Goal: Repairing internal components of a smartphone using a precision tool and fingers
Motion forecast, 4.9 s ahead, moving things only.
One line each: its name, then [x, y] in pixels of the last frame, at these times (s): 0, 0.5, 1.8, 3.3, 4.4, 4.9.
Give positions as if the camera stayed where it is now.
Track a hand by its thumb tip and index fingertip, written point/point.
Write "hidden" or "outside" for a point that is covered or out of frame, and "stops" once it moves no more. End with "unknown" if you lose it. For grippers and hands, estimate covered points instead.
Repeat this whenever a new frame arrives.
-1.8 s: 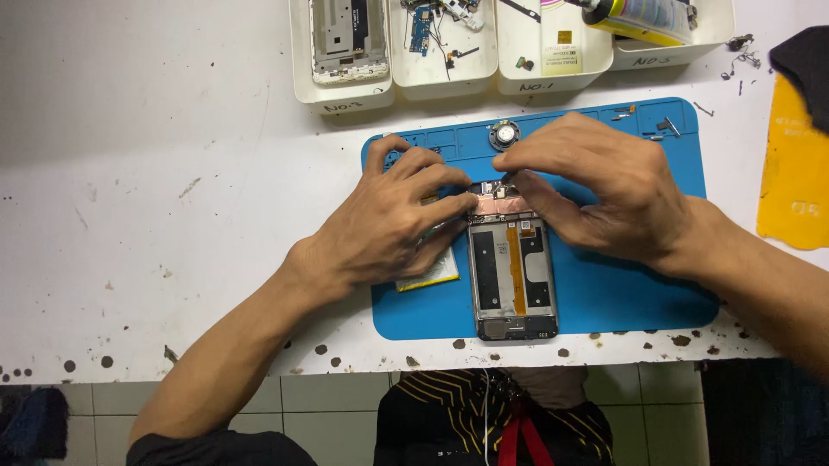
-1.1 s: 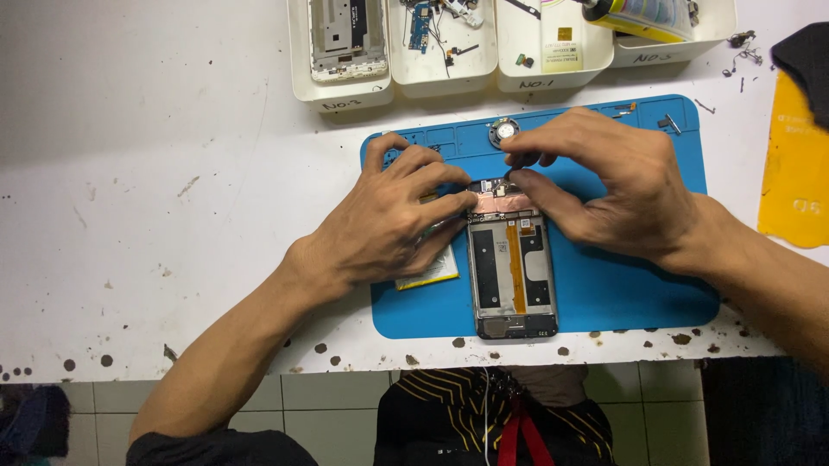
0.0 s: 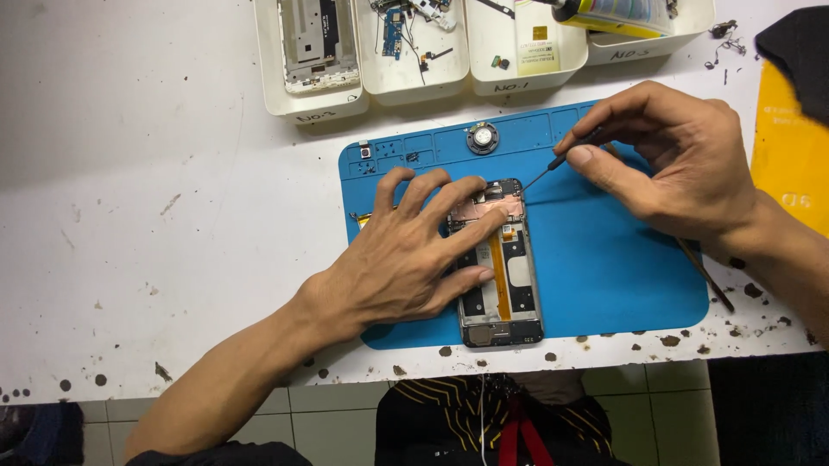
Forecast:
small black precision screwdriver: [560, 159] [564, 154] [566, 150] [561, 153] [560, 154] [541, 168]
left hand: [493, 274]/[510, 204] [481, 223]/[493, 201] [482, 220]/[481, 199] [485, 224]/[492, 205] [481, 230]/[514, 197] [487, 225]/[501, 201]
right hand: [569, 159]/[574, 129] [575, 151]/[581, 120] [578, 140]/[577, 119] [573, 143]/[570, 126] [571, 143]/[571, 126] [557, 160]/[560, 130]

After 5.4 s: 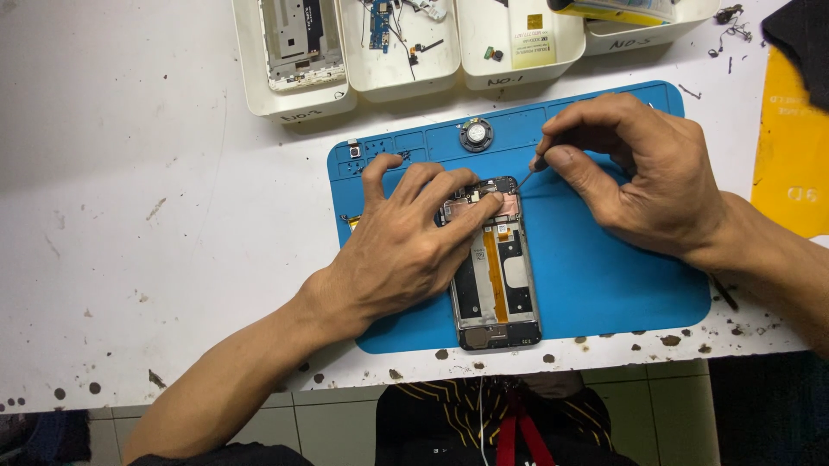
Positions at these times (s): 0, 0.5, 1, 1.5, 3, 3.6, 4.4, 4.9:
small black precision screwdriver: [536, 164] [533, 169] [512, 183] [505, 182] [513, 189] [526, 181] [504, 181] [510, 190]
right hand: [551, 153]/[554, 125] [544, 168]/[542, 143] [525, 199]/[519, 180] [523, 198]/[509, 182] [509, 199]/[518, 182] [531, 190]/[534, 172] [532, 188]/[511, 176] [503, 200]/[520, 187]

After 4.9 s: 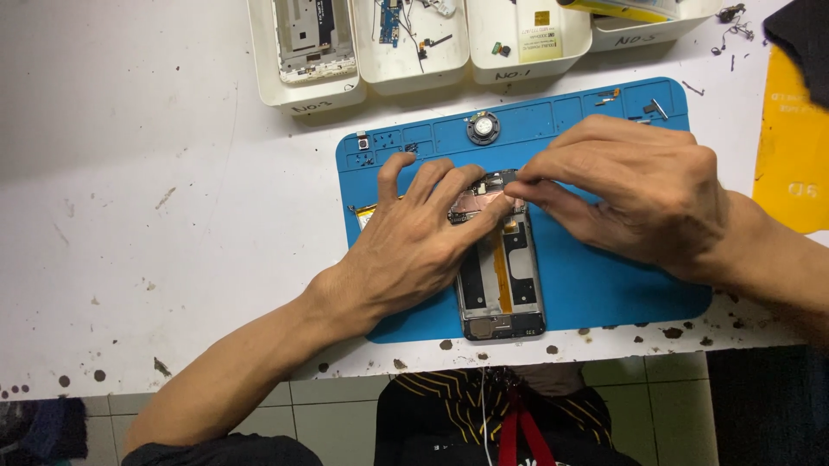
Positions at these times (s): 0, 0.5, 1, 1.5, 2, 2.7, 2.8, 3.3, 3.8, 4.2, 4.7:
small black precision screwdriver: [516, 180] [503, 172] [510, 177] [500, 151] [507, 176] [547, 100] [540, 116] [518, 135] [520, 137] [515, 138] [520, 131]
left hand: [480, 219]/[510, 194] [482, 221]/[510, 193] [485, 220]/[508, 191] [480, 217]/[509, 193] [486, 222]/[507, 193] [475, 220]/[486, 181] [477, 213]/[481, 162] [484, 196]/[482, 145] stops
right hand: [508, 190]/[525, 177] [530, 183]/[508, 169] [509, 189]/[518, 176] [532, 177]/[502, 155] [509, 183]/[519, 174] [575, 113]/[567, 95] [565, 125]/[558, 97] [541, 157]/[531, 135] [544, 157]/[531, 139] [536, 150]/[525, 133] [540, 146]/[530, 124]

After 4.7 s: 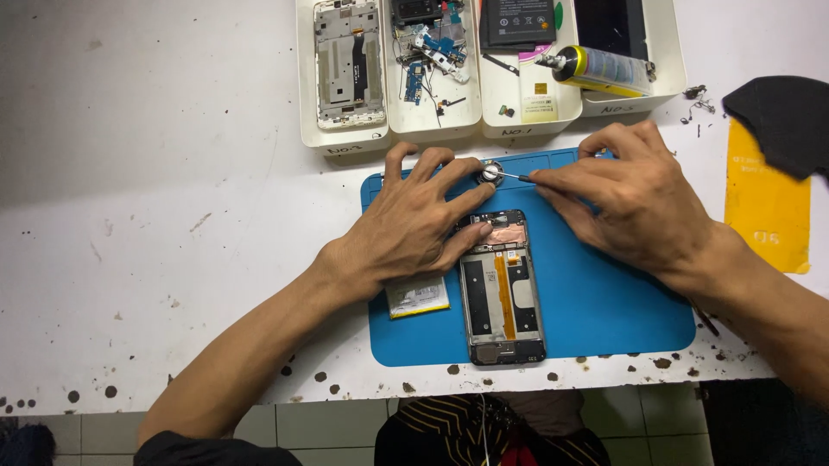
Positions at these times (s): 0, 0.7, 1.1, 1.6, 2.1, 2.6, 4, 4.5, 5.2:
small black precision screwdriver: [525, 179] [536, 185] [551, 198] [560, 189] [436, 177] [426, 178] [463, 158] [568, 193] [565, 205]
left hand: [489, 232]/[489, 189] [488, 232]/[490, 188] [478, 218]/[490, 179] [304, 170]/[304, 177] [310, 181]/[294, 188] [311, 180]/[296, 186] [310, 180]/[297, 186] [311, 179]/[297, 183] [491, 270]/[505, 238]
right hand: [542, 193]/[533, 173] [547, 202]/[542, 184] [554, 220]/[544, 197] [565, 206]/[556, 180] [442, 190]/[431, 172] [431, 192]/[419, 175] [471, 160]/[462, 142] [582, 189]/[579, 173] [576, 203]/[568, 187]

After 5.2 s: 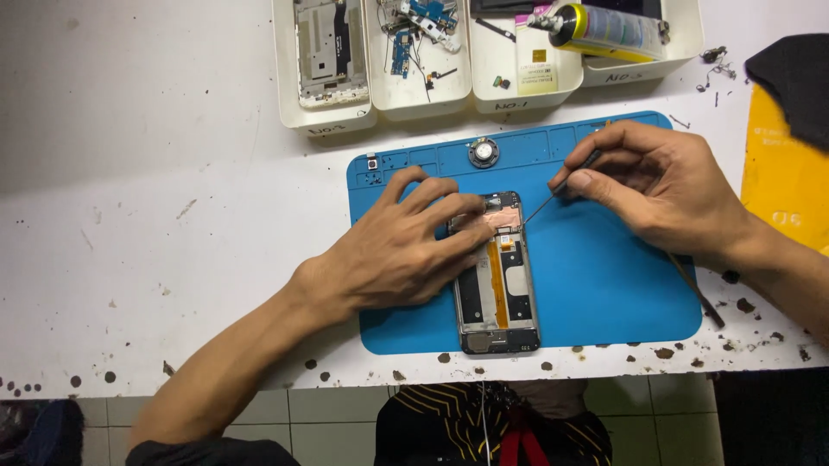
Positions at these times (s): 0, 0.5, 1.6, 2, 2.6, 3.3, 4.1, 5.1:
left hand: [481, 257]/[496, 223] [467, 249]/[489, 224] [469, 248]/[493, 224] [467, 244]/[490, 227] [468, 245]/[489, 226] [468, 246]/[489, 225] [476, 245]/[513, 230] [475, 254]/[506, 227]
right hand: [573, 184]/[565, 166] [575, 182]/[567, 166] [576, 180]/[569, 166] [572, 186]/[565, 170] [571, 187]/[567, 172] [570, 188]/[566, 172] [570, 188]/[565, 170] [548, 199]/[541, 164]

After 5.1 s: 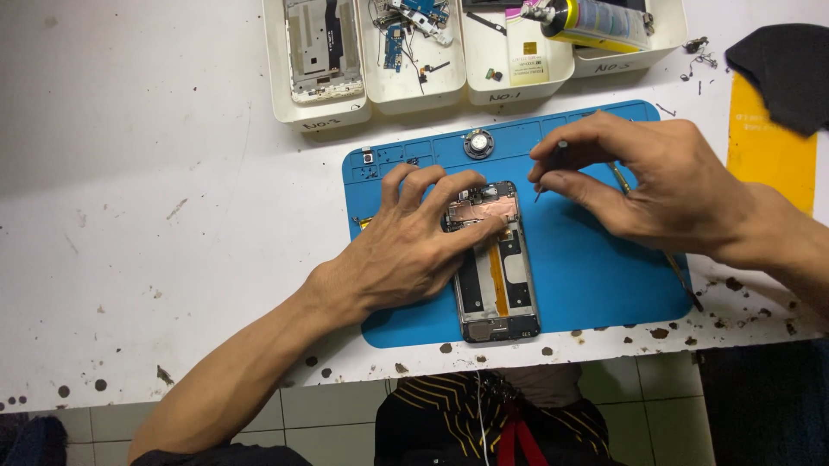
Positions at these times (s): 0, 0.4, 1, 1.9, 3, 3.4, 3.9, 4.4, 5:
small black precision screwdriver: [548, 172] [539, 190] [533, 193] [520, 211] stops
left hand: [473, 244]/[504, 215] [474, 240]/[502, 216] [474, 239]/[508, 210] [473, 240]/[501, 215] [469, 235]/[489, 212] [468, 234]/[495, 210] [466, 228]/[485, 208] [440, 187]/[437, 184] [455, 222]/[473, 211]
right hand: [545, 186]/[538, 152] [541, 204]/[544, 171] [533, 204]/[536, 176] [532, 217]/[523, 202] [543, 217]/[517, 196] [539, 212]/[521, 194] [539, 215]/[530, 202] [537, 212]/[526, 196] [530, 209]/[524, 200]

